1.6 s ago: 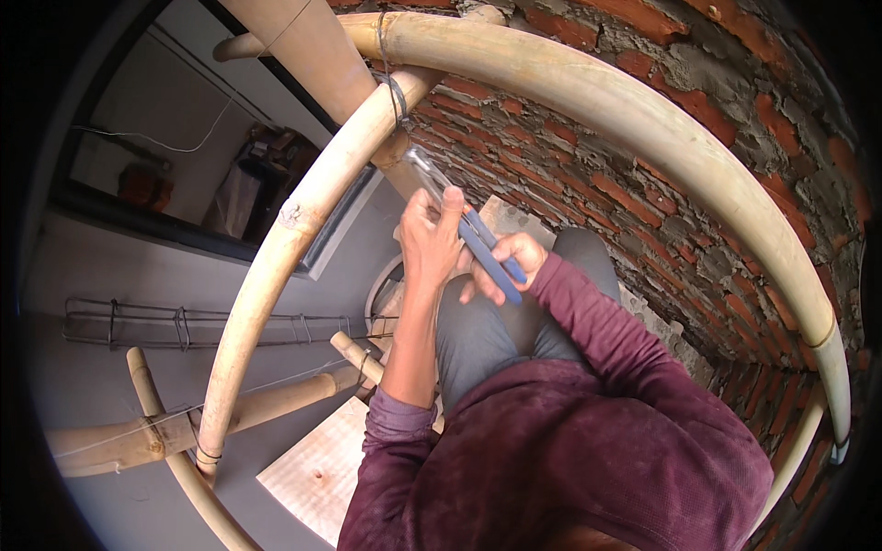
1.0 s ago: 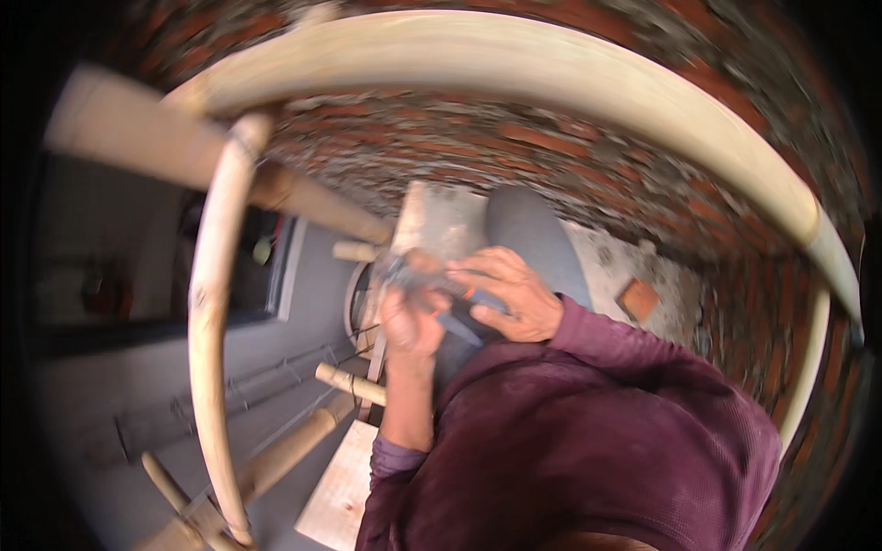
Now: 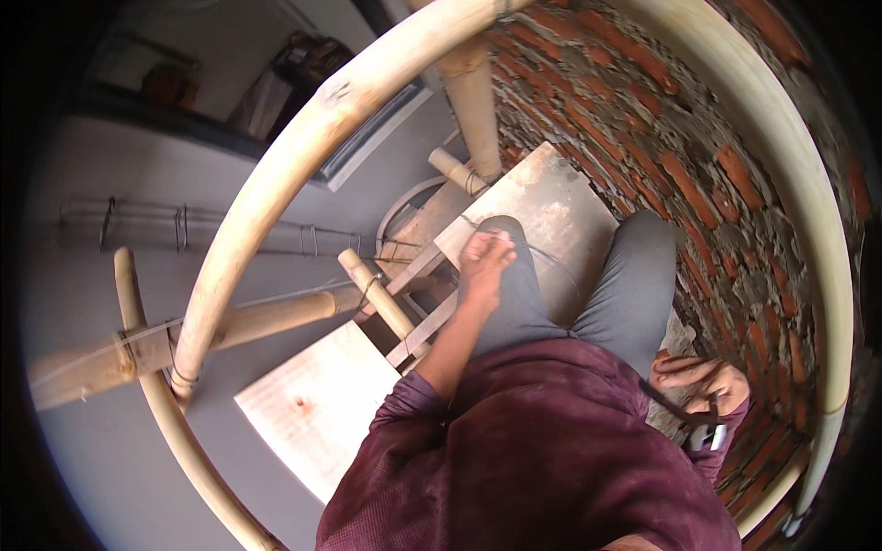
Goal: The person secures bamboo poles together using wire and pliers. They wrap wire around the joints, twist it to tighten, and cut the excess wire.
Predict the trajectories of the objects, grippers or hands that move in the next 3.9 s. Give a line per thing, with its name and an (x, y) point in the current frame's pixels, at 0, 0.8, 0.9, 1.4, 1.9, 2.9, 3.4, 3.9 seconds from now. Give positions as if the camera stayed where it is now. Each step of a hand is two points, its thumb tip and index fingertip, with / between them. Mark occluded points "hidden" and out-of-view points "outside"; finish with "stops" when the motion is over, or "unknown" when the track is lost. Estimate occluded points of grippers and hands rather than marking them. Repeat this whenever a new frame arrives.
blue-handled pliers: (678, 377) (616, 287) (606, 268) (434, 200) (452, 270) (777, 285) hidden hidden
left hand: (505, 237)/(499, 237) (435, 287)/(434, 261) (388, 321)/(381, 285) unknown
right hand: (707, 412)/(688, 415) (632, 338)/(620, 338) (626, 324)/(614, 323) (485, 258)/(451, 246) (478, 318)/(459, 310) (753, 319)/(761, 304) unknown

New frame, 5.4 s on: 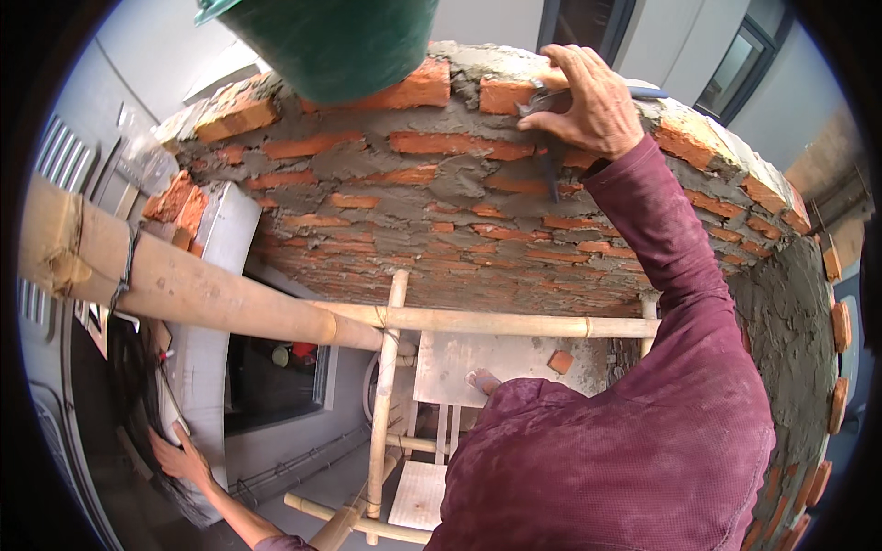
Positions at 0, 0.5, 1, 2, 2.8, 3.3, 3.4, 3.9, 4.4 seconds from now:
blue-handled pliers: (586, 96) (532, 294) (423, 383) (449, 343) hidden hidden hidden (445, 362) (445, 362)
left hand: (172, 425)/(148, 428) (377, 442)/(295, 363) (445, 395)/(440, 383) (454, 385)/(444, 380) (157, 434)/(136, 429) (156, 439)/(143, 445) (154, 441)/(140, 449) (160, 449)/(142, 458) (151, 456)/(138, 454)
right hand: (528, 109)/(548, 53) (496, 323)/(510, 231) (440, 370)/(434, 362) (450, 338)/(451, 290) (212, 406)/(208, 386) (181, 345)/(175, 327) (168, 314)/(169, 296) (144, 307)/(145, 308) (154, 320)/(157, 334)

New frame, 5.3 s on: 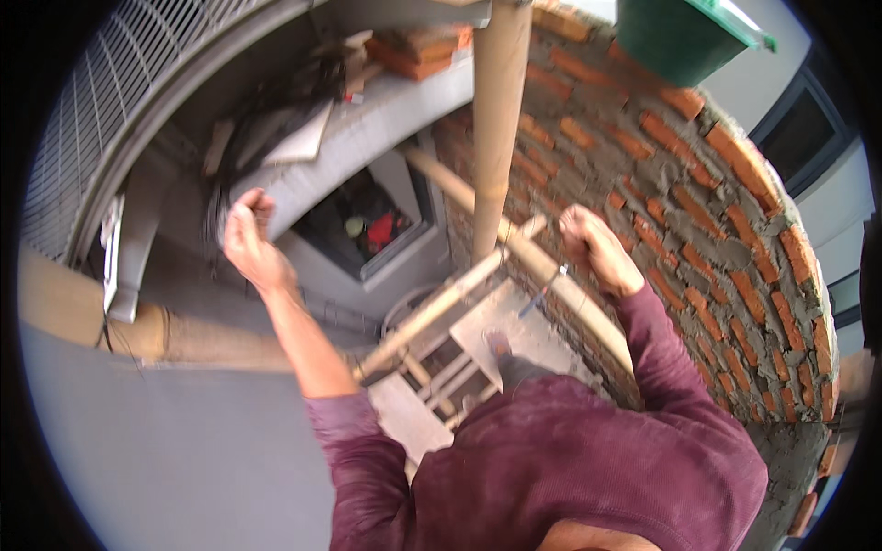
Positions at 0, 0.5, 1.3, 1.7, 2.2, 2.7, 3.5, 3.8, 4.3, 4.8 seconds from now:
length of dark tie wire: (413, 216) (467, 402) (478, 373) (485, 367) (488, 404) (467, 497) (458, 550) outside outside (443, 541)
left hand: (241, 207)/(264, 197) (429, 398)/(446, 379) (441, 375)/(440, 370) (437, 382)/(453, 376) (424, 397)/(436, 371) outside outside outside outside outside
right hand: (569, 223)/(568, 234) (499, 420)/(482, 396) (520, 367)/(505, 368) (533, 339)/(518, 351) (532, 391)/(510, 391) (542, 412)/(532, 409) (414, 356)/(407, 358) (382, 378)/(376, 372) (483, 457)/(481, 433) (407, 404)/(396, 419)

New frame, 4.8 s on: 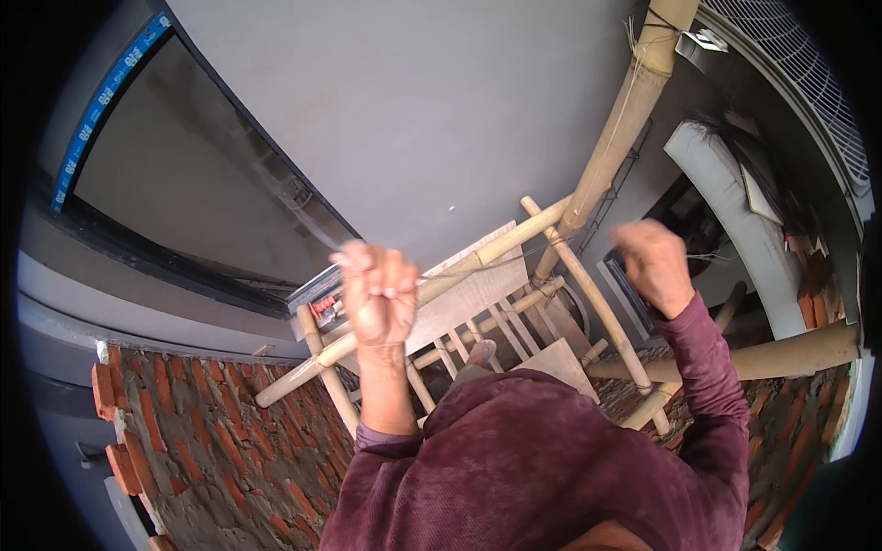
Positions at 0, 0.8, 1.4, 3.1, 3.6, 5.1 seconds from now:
length of dark tie wire: (503, 262) (415, 304) (443, 284) (597, 287) (541, 279) (548, 328)
thin white string: (616, 131) (616, 131) (616, 131) (616, 131) (616, 131) (592, 130)
left hand: (333, 252)/(364, 261) (272, 271)/(276, 262) (231, 339)/(232, 341) (567, 195)/(571, 224) (543, 246)/(541, 267) (626, 235)/(616, 234)
right hand: (621, 265)/(612, 253) (586, 319)/(565, 311) (593, 254)/(592, 256) (634, 369)/(633, 359) (536, 332)/(525, 333) (544, 413)/(532, 411)

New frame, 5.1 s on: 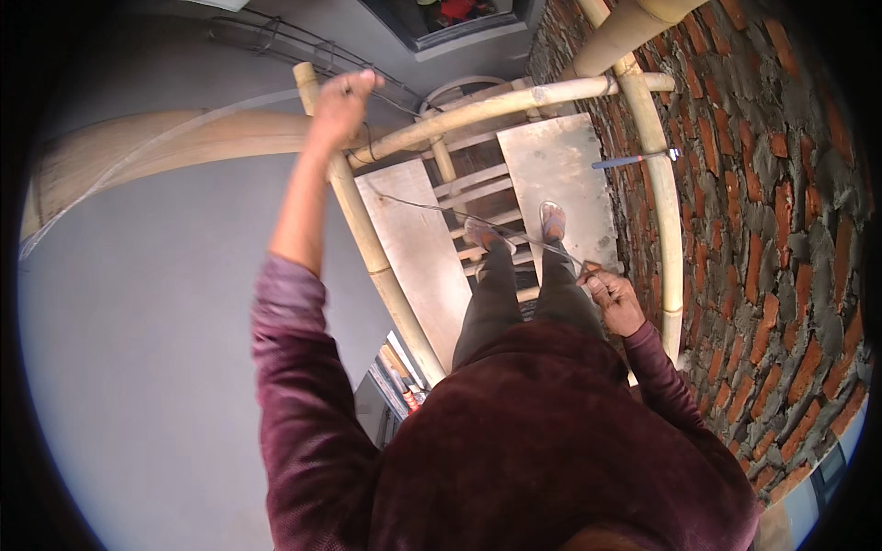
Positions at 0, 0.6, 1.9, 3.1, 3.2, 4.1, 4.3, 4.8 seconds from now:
length of dark tie wire: (482, 223) (499, 255) (571, 202) (312, 133) (309, 139) (316, 123) (318, 137) (383, 150)
thin white string: (207, 121) (177, 170) outside (363, 157) stops
left hand: (367, 76)/(366, 84) (320, 124)/(303, 145) outside (384, 181)/(374, 181) (362, 168)/(350, 170) (337, 159)/(339, 153) (350, 160)/(354, 155) (366, 164)/(371, 163)
right hand: (592, 280)/(582, 286) (574, 288)/(566, 294) (596, 212)/(583, 218) (361, 95)/(346, 94) (362, 101)/(345, 101) (395, 114)/(375, 106) (399, 146)/(393, 140) (413, 168)/(399, 162)

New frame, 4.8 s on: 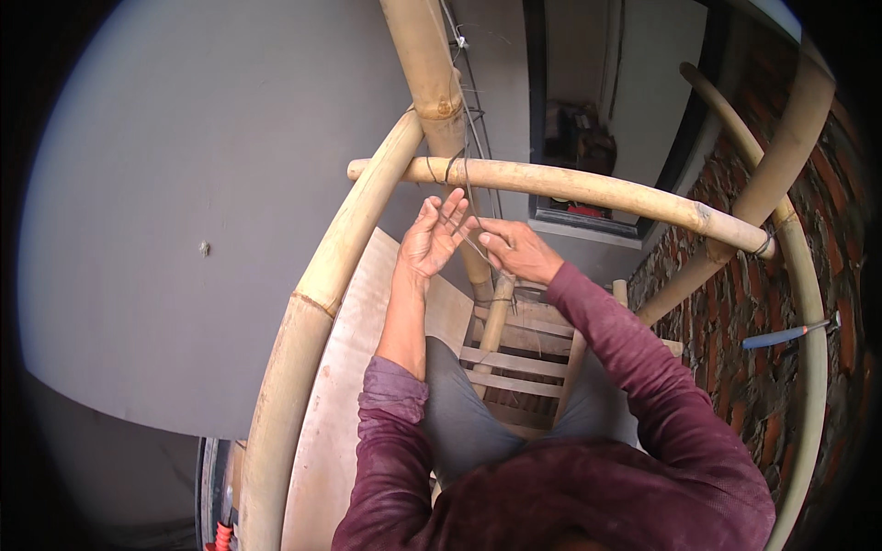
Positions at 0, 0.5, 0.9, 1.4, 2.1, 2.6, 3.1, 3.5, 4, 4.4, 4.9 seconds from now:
blue-handled pliers: (792, 333) (792, 333) (792, 333) (792, 333) (792, 333) (792, 333) (841, 336) (813, 367) (575, 299) (478, 245) (466, 236)
length of dark tie wire: (462, 193) (448, 189) (451, 182) (445, 177) (414, 183) (430, 189) (438, 190) (442, 190) stops
left hand: (426, 201)/(433, 204) (430, 202)/(437, 209) (438, 201)/(443, 206) (429, 199)/(432, 209) (438, 217)/(443, 205) (424, 218)/(424, 197) (434, 218)/(437, 197) (434, 229)/(440, 200) (441, 229)/(437, 215) (441, 237)/(438, 230) (445, 241)/(440, 231)
right hand: (482, 240)/(468, 225) (456, 250)/(443, 244) (463, 219)/(461, 235) (484, 194)/(487, 194) (454, 279)/(446, 278) (784, 337)/(771, 315) (837, 343)/(831, 317) (809, 394)/(820, 332) (570, 328)/(560, 323) (489, 283)/(481, 267) (475, 270)/(475, 259)

